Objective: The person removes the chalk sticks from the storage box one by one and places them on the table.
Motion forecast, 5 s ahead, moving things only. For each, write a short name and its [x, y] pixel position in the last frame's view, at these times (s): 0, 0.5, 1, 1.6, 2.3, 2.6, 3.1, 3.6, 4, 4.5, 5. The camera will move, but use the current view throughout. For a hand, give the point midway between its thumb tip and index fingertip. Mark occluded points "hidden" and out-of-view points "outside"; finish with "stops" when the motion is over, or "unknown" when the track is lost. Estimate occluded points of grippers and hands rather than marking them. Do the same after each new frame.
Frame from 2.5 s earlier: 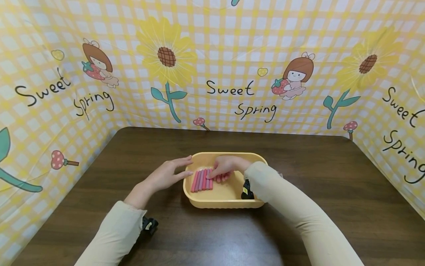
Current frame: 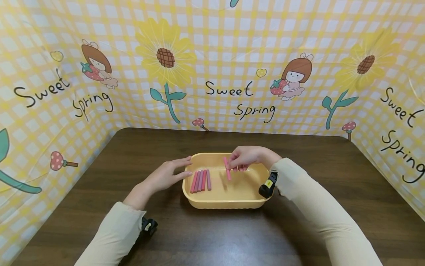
bright pink chalk stick: [228, 168] [234, 168] [240, 168] [249, 167] [261, 167] [267, 168] [276, 168] [282, 171] [286, 174] [289, 180] [287, 182]
right hand: [222, 169] [229, 169] [235, 169] [244, 169] [255, 169] [259, 169] [268, 170] [275, 172] [279, 174] [282, 180] [280, 182]

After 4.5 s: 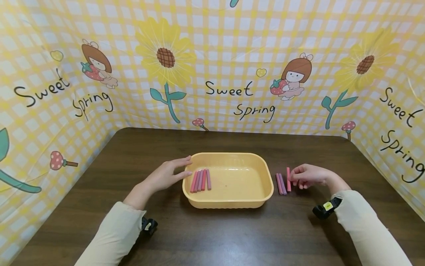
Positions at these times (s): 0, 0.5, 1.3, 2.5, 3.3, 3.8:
right hand: [282, 180] [280, 182] [278, 176] [257, 162] [235, 162] [223, 163]

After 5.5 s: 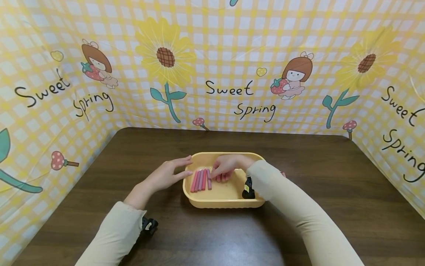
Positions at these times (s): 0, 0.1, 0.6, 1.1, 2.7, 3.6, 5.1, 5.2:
light purple chalk stick: [209, 180] [209, 180] [209, 180] [210, 180] [227, 166] [240, 163] [269, 164] [273, 164]
right hand: [207, 177] [206, 177] [204, 178] [204, 178] [221, 166] [233, 165] [261, 166] [266, 166]

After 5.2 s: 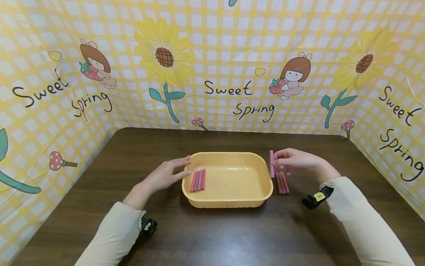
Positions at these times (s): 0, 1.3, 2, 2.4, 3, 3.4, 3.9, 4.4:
light purple chalk stick: [272, 164] [291, 176] [290, 181] stops
right hand: [264, 166] [284, 177] [282, 181] [281, 182] [279, 175] [269, 165] [252, 160] [235, 159]

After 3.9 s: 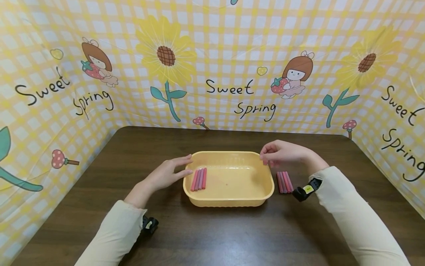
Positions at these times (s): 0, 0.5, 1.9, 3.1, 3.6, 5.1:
reddish pink chalk stick: [205, 178] [205, 178] [205, 178] [204, 179] [205, 179] [214, 169]
right hand: [253, 160] [236, 158] [208, 169] [199, 177] [201, 177] [209, 168]

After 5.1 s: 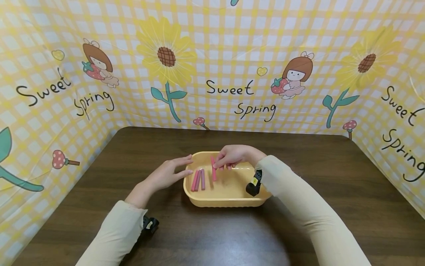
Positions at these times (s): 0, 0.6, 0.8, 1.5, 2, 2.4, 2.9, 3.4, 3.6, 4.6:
reddish pink chalk stick: [214, 169] [224, 165] [229, 164] [239, 164] [248, 165] [255, 165] [263, 166] [273, 165] [277, 166] [295, 174]
right hand: [209, 168] [219, 165] [223, 164] [234, 164] [242, 165] [250, 166] [258, 167] [267, 167] [271, 167] [288, 175]

